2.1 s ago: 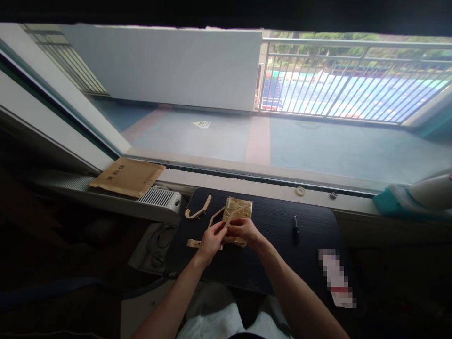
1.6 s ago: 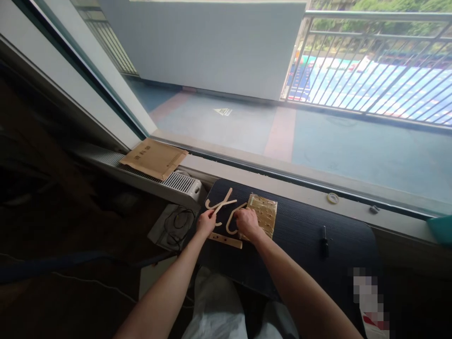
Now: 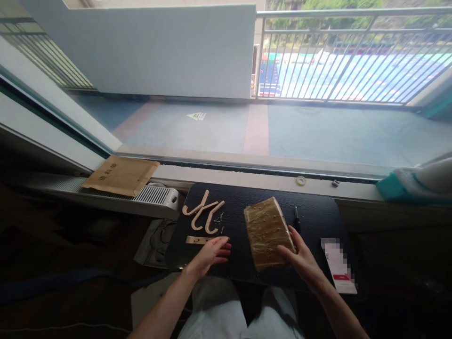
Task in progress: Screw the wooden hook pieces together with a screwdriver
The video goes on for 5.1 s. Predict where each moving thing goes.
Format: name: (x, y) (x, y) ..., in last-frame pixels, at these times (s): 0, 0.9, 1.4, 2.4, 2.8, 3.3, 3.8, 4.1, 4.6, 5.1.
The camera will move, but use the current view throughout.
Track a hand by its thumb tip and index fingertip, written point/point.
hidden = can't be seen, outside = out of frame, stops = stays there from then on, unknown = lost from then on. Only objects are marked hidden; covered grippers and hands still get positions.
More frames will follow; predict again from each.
tape-wrapped cardboard block: (269, 234) (256, 228) (265, 249) (264, 230) stops
wooden hook piece with two holes: (198, 240) (198, 240) (198, 240) (204, 242) (207, 236) (208, 224) (213, 217) (214, 216) (204, 219) (206, 217)
left hand: (228, 238)/(230, 241) (233, 231)/(235, 213) (236, 226)/(240, 257) (194, 241)/(192, 238) (196, 234)/(194, 233) (200, 230)/(198, 229) (209, 222)/(210, 223) (210, 223)/(208, 223) (205, 221)/(203, 218) (203, 224)/(205, 224)
right hand: (280, 246)/(287, 225) (287, 243)/(277, 234) (288, 232)/(290, 255) (249, 238)/(248, 229) (219, 239)/(221, 234) (220, 231)/(218, 226) (208, 230)/(206, 232) (213, 227)/(213, 233) (219, 218)/(217, 219) (229, 227)/(225, 225)

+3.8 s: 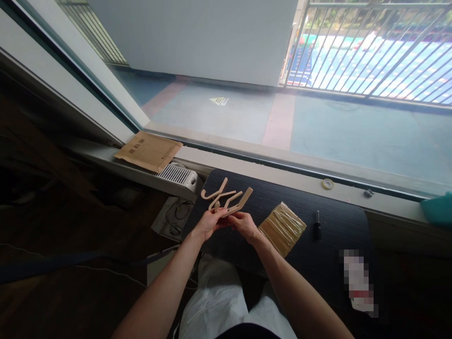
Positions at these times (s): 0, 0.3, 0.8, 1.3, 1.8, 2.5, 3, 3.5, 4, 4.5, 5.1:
tape-wrapped cardboard block: (282, 229) (282, 229) (282, 229) (282, 229) (282, 229) (275, 236) (269, 241) (254, 236) (278, 238) (289, 244) (286, 252)
wooden hook piece with two holes: (237, 206) (237, 205) (226, 206) (228, 205) (228, 204) (312, 227) (318, 231) (318, 228) (334, 236) (355, 247) (354, 238)
left hand: (228, 210)/(228, 210) (228, 210)/(226, 210) (223, 207)/(221, 205) (221, 209)/(223, 210) (218, 214)/(219, 213) unknown
right hand: (227, 217)/(224, 218) (231, 215)/(230, 221) (237, 207)/(234, 208) (245, 217)/(240, 214) (232, 215)/(231, 213) (309, 240)/(303, 241) (315, 244)/(307, 246) (315, 249)/(305, 245) (312, 242)/(301, 243) (312, 264)/(303, 239) (326, 250)/(306, 238)

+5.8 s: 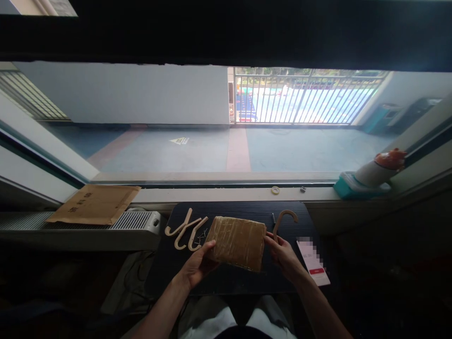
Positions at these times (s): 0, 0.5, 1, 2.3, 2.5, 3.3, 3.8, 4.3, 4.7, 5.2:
tape-wrapped cardboard block: (237, 243) (232, 262) (236, 269) (238, 274) stops
wooden hook piece with two holes: (279, 222) (263, 243) (256, 234) (235, 246) (235, 246) (235, 245) (236, 262) (235, 243) stops
left hand: (215, 242)/(215, 245) (218, 273)/(208, 261) (231, 265)/(223, 261) (223, 248)/(226, 247) (223, 247)/(225, 248) (222, 247)/(224, 248) (221, 264)/(222, 268) (223, 244)/(224, 246) stops
right hand: (265, 236)/(263, 234) (260, 259)/(263, 265) (256, 247)/(256, 258) (250, 247)/(247, 245) (250, 248)/(248, 247) (249, 244)/(248, 245) (252, 264)/(251, 263) (249, 245)/(250, 244) (248, 243)/(248, 243) (246, 243)/(248, 243)

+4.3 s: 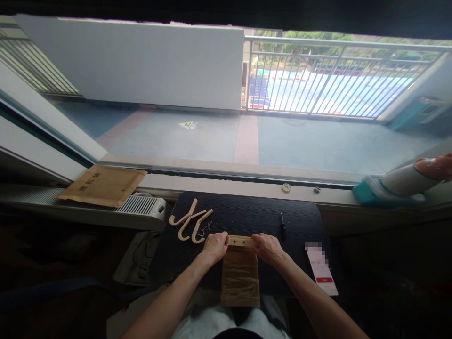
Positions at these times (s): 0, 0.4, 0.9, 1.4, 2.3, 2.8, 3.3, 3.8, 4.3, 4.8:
tape-wrapped cardboard block: (240, 273) (240, 273) (240, 273) (240, 273) (240, 273) (240, 273) (240, 273) (240, 274) (237, 258) (238, 274)
wooden hook piece with two holes: (239, 241) (238, 240) (238, 240) (238, 240) (238, 238) (240, 248) (240, 240) (268, 237) (257, 255) (240, 240)
left hand: (226, 241)/(227, 243) (224, 241)/(226, 242) (224, 243)/(225, 244) (225, 242)/(227, 243) (230, 235)/(227, 230) (228, 251)/(229, 246) (229, 240)/(229, 240) (248, 269)/(259, 269) (229, 259)/(225, 257) (228, 249)/(229, 233)
right hand: (254, 245)/(255, 244) (253, 243)/(253, 243) (251, 243)/(252, 243) (250, 242)/(251, 243) (250, 241)/(251, 242) (252, 252)/(254, 250) (249, 243)/(253, 243) (277, 250)/(283, 261) (270, 267)/(271, 269) (253, 244)/(255, 244)

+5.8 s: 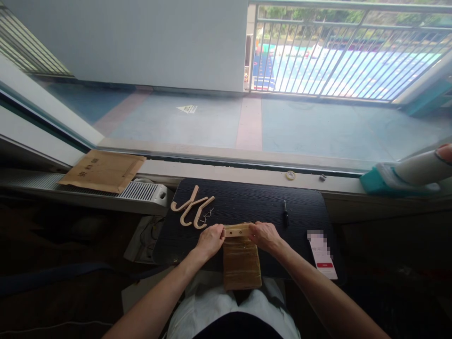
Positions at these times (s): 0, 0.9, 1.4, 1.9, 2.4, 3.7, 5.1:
left hand: (222, 235)/(224, 234) (226, 233)/(226, 234) (224, 237)/(225, 230) (220, 238)/(221, 223) (226, 233)/(226, 234) (226, 232)/(226, 233) (213, 207)/(213, 207)
right hand: (251, 234)/(252, 232) (253, 231)/(254, 232) (253, 227)/(252, 230) (252, 228)/(252, 231) (266, 216)/(265, 222) (254, 229)/(255, 230) (253, 228)/(255, 228)

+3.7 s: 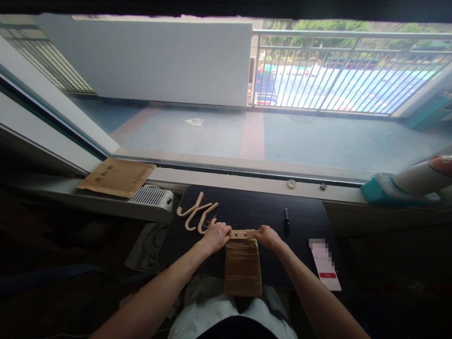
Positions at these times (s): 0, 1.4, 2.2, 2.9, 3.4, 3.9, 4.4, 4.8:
wooden hook piece with two holes: (242, 234) (240, 234) (250, 231) stops
left hand: (229, 236)/(229, 237) (217, 212)/(217, 213) (244, 231)/(244, 234) stops
right hand: (256, 235)/(257, 236) (255, 234)/(257, 235) (253, 233)/(257, 232) (252, 233)/(257, 233) (253, 232)/(257, 232) (254, 234)/(257, 232) (253, 234)/(256, 232) (285, 219)/(288, 217)

